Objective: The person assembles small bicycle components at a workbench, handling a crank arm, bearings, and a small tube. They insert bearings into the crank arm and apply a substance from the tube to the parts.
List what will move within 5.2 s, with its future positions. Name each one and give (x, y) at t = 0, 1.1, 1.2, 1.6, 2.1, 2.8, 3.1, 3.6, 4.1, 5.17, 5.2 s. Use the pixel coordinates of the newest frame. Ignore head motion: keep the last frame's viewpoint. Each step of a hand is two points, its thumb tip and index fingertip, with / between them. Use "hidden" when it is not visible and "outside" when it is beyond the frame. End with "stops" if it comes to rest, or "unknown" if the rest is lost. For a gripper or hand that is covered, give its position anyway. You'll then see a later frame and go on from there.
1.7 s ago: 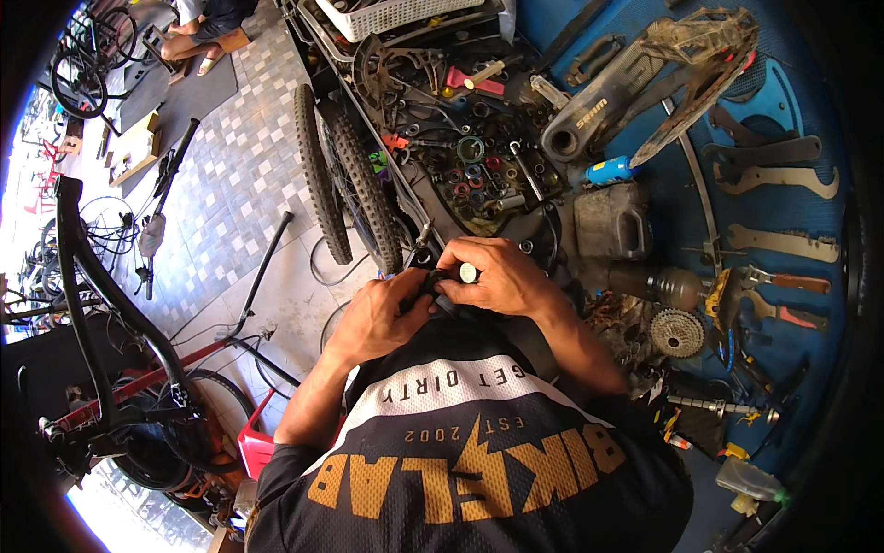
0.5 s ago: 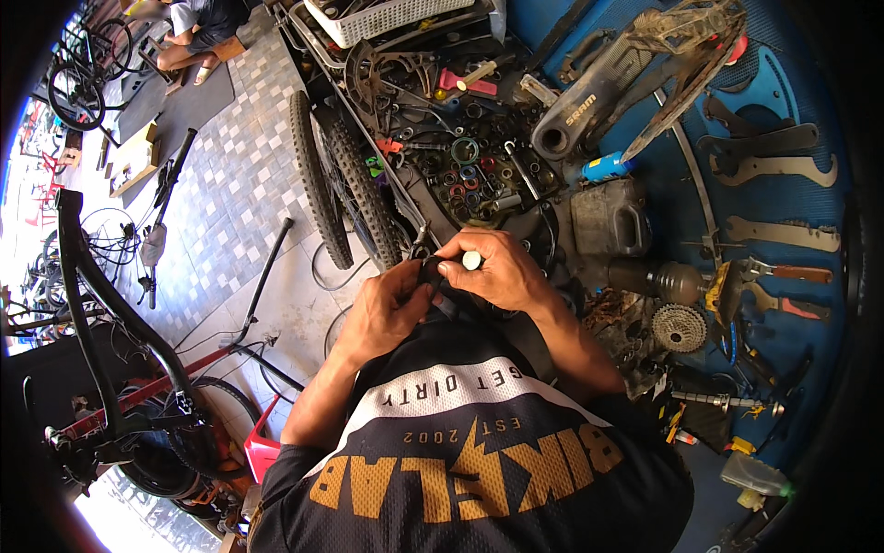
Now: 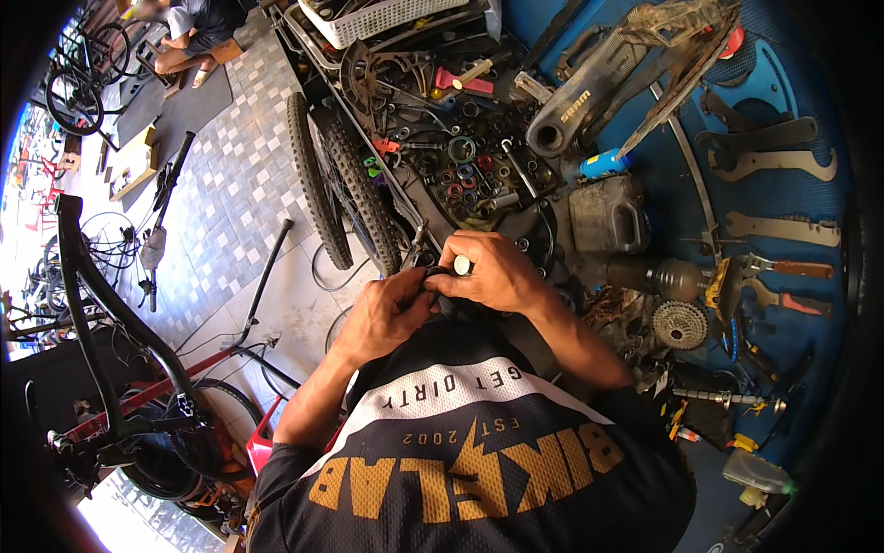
black bicycle suspension link with bearing eyes: (428, 272) (427, 270) (427, 272) (409, 258) (324, 259) (338, 271) (345, 274) (348, 277) (370, 262) (413, 284) (413, 284)
teal tool with a round pale end: (461, 265) (469, 265) (469, 268) (510, 238) (470, 289) (468, 289) (466, 289) (467, 289) (468, 288) (451, 289) (451, 289)
left hand: (428, 298)/(429, 279) (429, 293)/(431, 275) (430, 298)/(431, 277) (404, 282)/(409, 266) (306, 254)/(322, 246) (311, 255)/(333, 270) (323, 258)/(342, 272) (322, 257)/(341, 277) (371, 274)/(372, 255) (416, 315)/(411, 285) (416, 316)/(410, 287)
right hand: (433, 280)/(448, 267) (445, 270)/(445, 258) (441, 271)/(447, 261) (466, 238)/(472, 230) (443, 293)/(449, 282) stops

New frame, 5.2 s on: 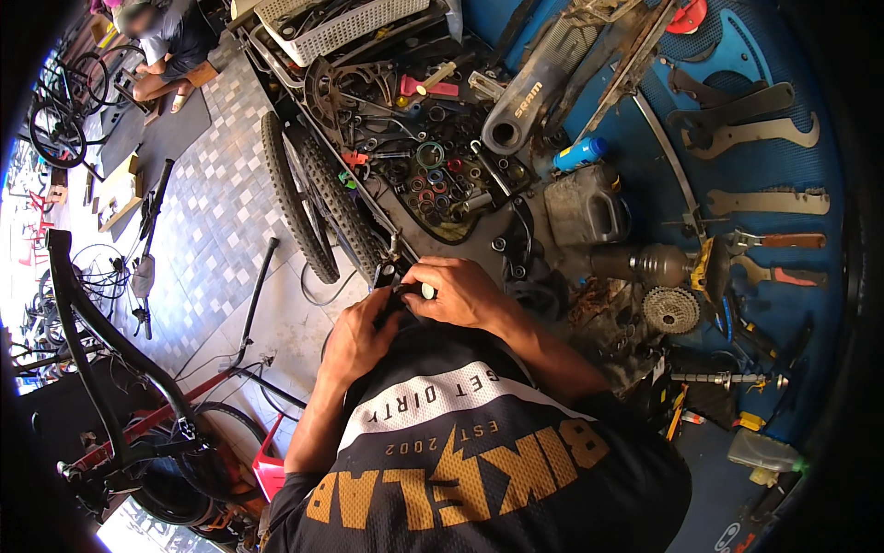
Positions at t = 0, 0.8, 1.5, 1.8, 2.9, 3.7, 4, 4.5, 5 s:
black bicycle suspension link with bearing eyes: (391, 288) (372, 261) (362, 266) (363, 271) (373, 256) (412, 247) (426, 254) (426, 251) (412, 244)
teal tool with a round pale end: (428, 290) (455, 264) (453, 284) (452, 286) (458, 267) (473, 261) (485, 263) (482, 263) (455, 271)
left hand: (397, 320)/(389, 291) (386, 293)/(394, 264) (391, 309)/(397, 288) (383, 298)/(383, 300) (374, 260)/(358, 243) (374, 272)/(369, 259) (380, 291)/(379, 273) (386, 287)/(384, 275) (380, 266)/(376, 254)
right hand: (404, 300)/(410, 284) (423, 277)/(412, 255) (420, 303)/(426, 296) (422, 299)/(426, 305) (419, 278)/(425, 244) (437, 289)/(436, 228) (449, 292)/(450, 217) (442, 290)/(440, 222) (420, 290)/(428, 229)

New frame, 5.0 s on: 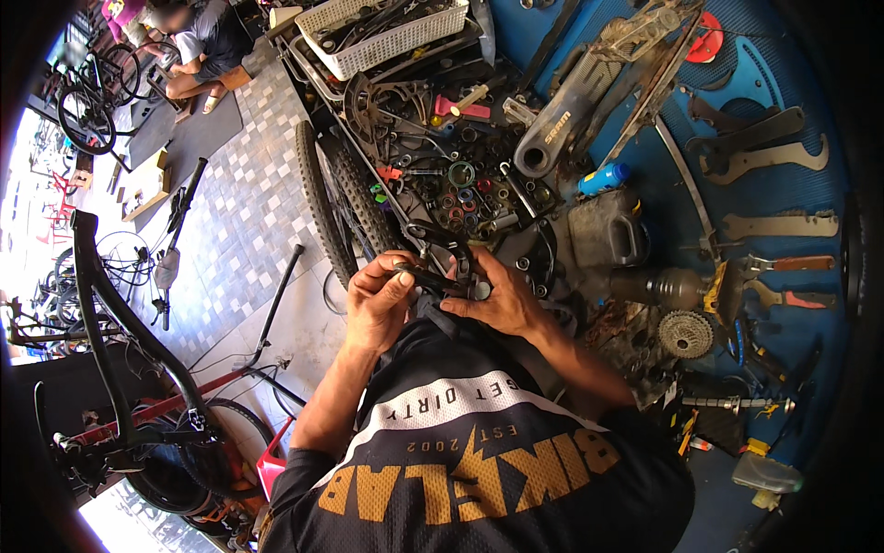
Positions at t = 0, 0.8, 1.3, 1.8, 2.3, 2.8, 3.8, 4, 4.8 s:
black bicycle suspension link with bearing eyes: (442, 263) (447, 268) (449, 265) (414, 263) (396, 265) (396, 266) (384, 278) stops
teal tool with a round pale end: (481, 290) (492, 292) (495, 287) (463, 314) (476, 295) (495, 279) (511, 268) stops
left hand: (410, 282)/(407, 270) (410, 288)/(407, 280) (405, 280)/(407, 259) (433, 276)/(412, 241) (424, 281)/(374, 233) (421, 282)/(370, 238) (413, 294)/(376, 257) stops
right hand: (446, 307)/(457, 250) (455, 312)/(461, 257) (457, 297)/(471, 243) (441, 312)/(437, 277) (446, 290)/(431, 259) (460, 289)/(450, 242) (492, 281)/(481, 251) (523, 306)/(537, 294) (599, 260)/(606, 262)

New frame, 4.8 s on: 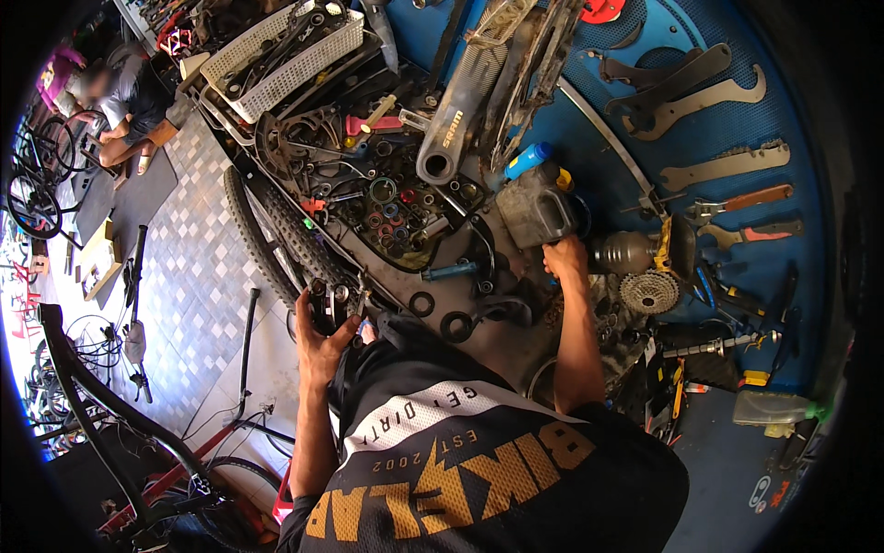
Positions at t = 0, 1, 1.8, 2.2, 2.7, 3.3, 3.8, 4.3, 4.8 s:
black bicycle suspension link with bearing eyes: (329, 306) (330, 300) (345, 292) (344, 291) (339, 289) (332, 287) (339, 284) (337, 298) (336, 279)
left hand: (356, 317)/(319, 287) (361, 312)/(318, 278) (378, 307)/(321, 262) (377, 305)/(317, 262) (371, 301)/(316, 261) (363, 296)/(299, 263) (352, 292)/(330, 263) (347, 296)/(338, 298) (349, 288)/(329, 279)
right hand: (544, 240)/(551, 241) (581, 232)/(596, 204) (401, 310)/(373, 272) (393, 303)/(368, 266) (391, 307)/(364, 263) (376, 320)/(351, 275) (410, 287)/(376, 252) (401, 287)/(362, 300) (395, 311)/(362, 284)

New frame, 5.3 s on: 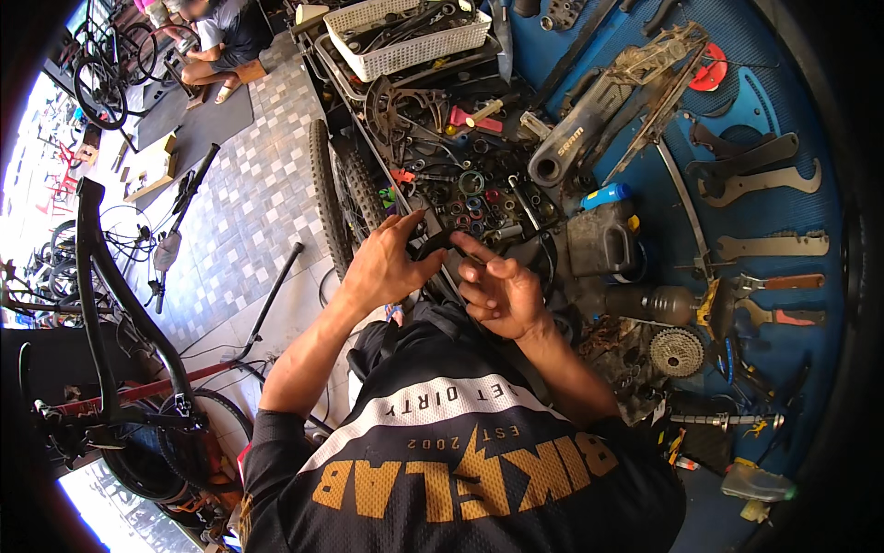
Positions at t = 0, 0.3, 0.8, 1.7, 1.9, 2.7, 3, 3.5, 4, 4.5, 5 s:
black bicycle suspension link with bearing eyes: (428, 245) (426, 246) (430, 248) (412, 249) (412, 247) (421, 237) (424, 241) (423, 242) (420, 239) (401, 222) (392, 230)
left hand: (440, 256)/(418, 213) (436, 260)/(412, 213) (438, 260)/(411, 201) (422, 260)/(409, 249) (420, 256)/(405, 254) (432, 250)/(412, 232) (433, 252)/(414, 226) (434, 256)/(416, 227) (428, 254)/(409, 226) (419, 242)/(396, 216) (406, 242)/(378, 214)
right hand: (487, 271)/(451, 239) (471, 277)/(454, 239) (463, 267)/(448, 242) (502, 261)/(483, 219) (485, 270)/(458, 247) (474, 267)/(456, 235) (466, 277)/(447, 241) (464, 281)/(447, 242) (481, 274)/(444, 248) (469, 275)/(442, 241) (468, 261)/(448, 223)

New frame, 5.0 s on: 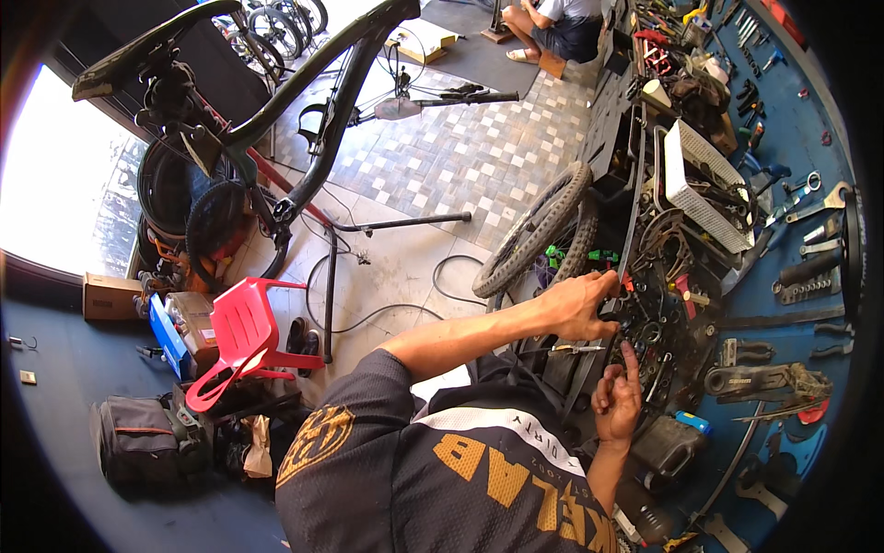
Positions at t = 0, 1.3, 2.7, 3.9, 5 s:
black bicycle suspension link with bearing eyes: (609, 314) (600, 338) (588, 317) (587, 326) (578, 330)
left hand: (610, 331)/(610, 293) (603, 355)/(601, 316) (591, 332)/(588, 294) (588, 340)/(587, 302) (580, 344)/(582, 304)
right hand: (619, 380)/(625, 343) (595, 385)/(614, 355) (594, 383)/(613, 351) (587, 387)/(603, 358) (583, 385)/(608, 354)

